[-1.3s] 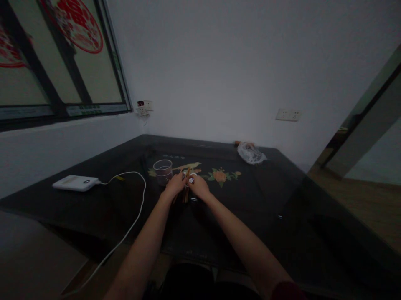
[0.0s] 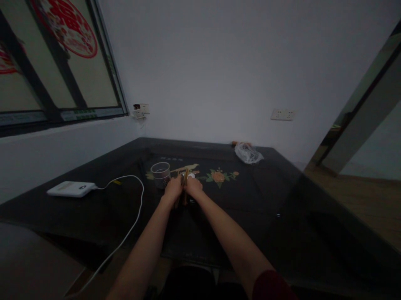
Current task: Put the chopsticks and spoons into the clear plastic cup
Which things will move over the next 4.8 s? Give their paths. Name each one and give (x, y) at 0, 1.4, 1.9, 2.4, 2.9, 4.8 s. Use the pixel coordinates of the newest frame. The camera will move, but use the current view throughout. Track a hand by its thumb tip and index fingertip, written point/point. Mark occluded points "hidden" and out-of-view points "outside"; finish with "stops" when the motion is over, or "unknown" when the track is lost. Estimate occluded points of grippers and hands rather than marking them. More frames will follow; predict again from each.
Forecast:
bunch of chopsticks and spoons: (185, 186) (242, 197) (241, 199) (242, 197) (242, 198) (242, 202)
left hand: (183, 184)/(183, 179) (241, 205)/(243, 197) (240, 208)/(242, 199) (243, 208)/(243, 198) (241, 204)/(241, 200) (148, 175)/(156, 171)
right hand: (184, 185)/(188, 181) (243, 199)/(246, 198) (242, 200)/(246, 199) (243, 198)/(246, 198) (243, 196)/(246, 198) (175, 175)/(172, 172)

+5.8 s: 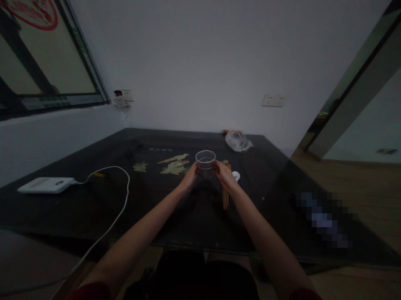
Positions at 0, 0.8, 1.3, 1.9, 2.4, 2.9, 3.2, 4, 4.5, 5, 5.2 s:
clear plastic cup: (206, 163) (208, 172) (208, 174) stops
left hand: (200, 166)/(204, 161) (209, 184)/(208, 169) (210, 185)/(207, 170) (211, 187)/(208, 170) (209, 182)/(202, 161) (194, 167)/(195, 161) (224, 208)/(231, 207) (223, 209)/(227, 206) (221, 208)/(226, 207) (221, 207)/(227, 205) (221, 205)/(227, 202)
right hand: (216, 162)/(209, 159) (214, 180)/(208, 170) (213, 183)/(210, 174) (214, 186)/(211, 175) (226, 173)/(224, 168) (227, 172)/(226, 171) (227, 174)/(227, 175) (220, 180)/(224, 177) (219, 181)/(222, 177) (221, 180)/(223, 177) (222, 177)/(225, 176)

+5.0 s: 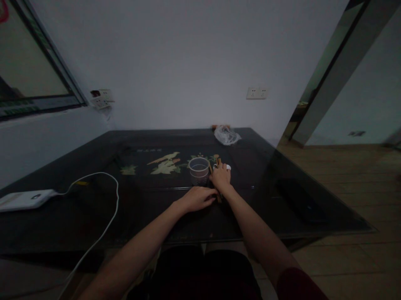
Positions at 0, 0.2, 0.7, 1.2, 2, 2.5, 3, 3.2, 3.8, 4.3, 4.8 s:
pair of wooden chopsticks: hidden (215, 176) (217, 172) (215, 167) (210, 167) (210, 168) (211, 167) (212, 167) (213, 167) (216, 164) (222, 144)
left hand: (213, 200)/(219, 197) (213, 198)/(218, 194) (211, 193)/(215, 193) (211, 189)/(210, 192) (209, 185)/(209, 184) (210, 186)/(210, 184) (209, 184)/(210, 183) (199, 174)/(202, 176) (203, 180)/(196, 163) (205, 181)/(197, 165) unknown
right hand: (212, 174)/(214, 171) (213, 171)/(216, 170) (216, 166)/(217, 169) (212, 163)/(215, 160) (207, 172)/(209, 168) (209, 175)/(207, 172) (208, 173)/(208, 172) (209, 171)/(210, 172) (209, 168)/(211, 171) (214, 163)/(214, 164) (220, 142)/(217, 142)

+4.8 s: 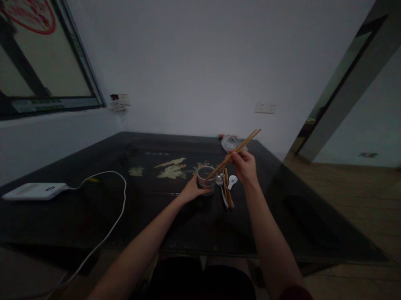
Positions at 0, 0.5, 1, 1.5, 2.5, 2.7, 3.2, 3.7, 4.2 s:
pair of wooden chopsticks: (232, 155) (212, 157) (207, 161) stops
right hand: (231, 153)/(227, 152) (208, 157)/(210, 159) (204, 161)/(207, 165) (207, 160)/(210, 166) (206, 157)/(208, 161) (206, 155)/(209, 161) (206, 157)/(209, 162) (209, 159)/(210, 163) (232, 169)/(229, 171)

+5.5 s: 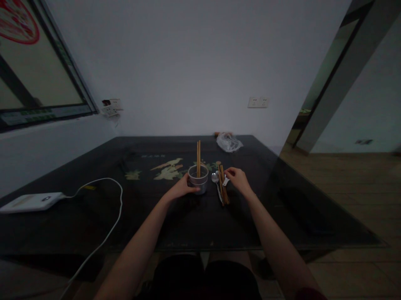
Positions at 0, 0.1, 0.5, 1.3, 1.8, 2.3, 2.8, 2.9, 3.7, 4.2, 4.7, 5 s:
bunch of chopsticks and spoons: (222, 184) (222, 184) (222, 184) (222, 184) (226, 180) (231, 181) (232, 186) stops
left hand: (200, 190)/(197, 173) (200, 190)/(197, 173) (200, 187)/(195, 167) (230, 194)/(235, 191) (225, 187)/(222, 180) (224, 180)/(221, 177) (224, 181)/(219, 177) (224, 180)/(220, 177) (229, 182)/(225, 180) (229, 183)/(227, 188) (225, 186)/(222, 187) (222, 186)/(221, 184)
right hand: (225, 172)/(224, 174) (224, 172)/(224, 175) (226, 172)/(225, 175) (227, 176)/(226, 176) (224, 178)/(225, 178) (227, 182)/(226, 180) (232, 183)/(229, 179) (232, 182)/(229, 179) (234, 174)/(235, 173) (225, 168)/(226, 175) (220, 172)/(218, 173) (218, 175)/(217, 175)

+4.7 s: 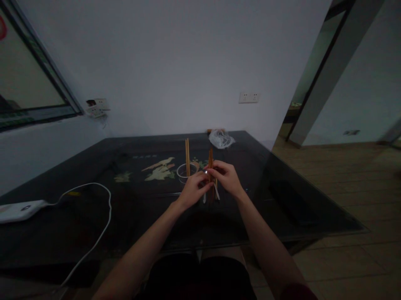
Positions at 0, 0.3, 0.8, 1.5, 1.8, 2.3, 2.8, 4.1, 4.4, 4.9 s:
pair of wooden chopsticks: (211, 175) (209, 176) (209, 176) (204, 171) (168, 143) (178, 150) (183, 156) stops
left hand: (213, 183)/(210, 185) (211, 184)/(210, 182) (210, 184)/(211, 182) (206, 179)/(205, 179) (177, 152)/(177, 151) (181, 154)/(179, 154) (185, 162)/(182, 163) (185, 156)/(184, 158) stops
right hand: (207, 170)/(205, 171) (205, 173)/(204, 173) (206, 175)/(206, 175) (214, 163)/(210, 168) (201, 177)/(201, 169) (188, 190)/(193, 170) stops

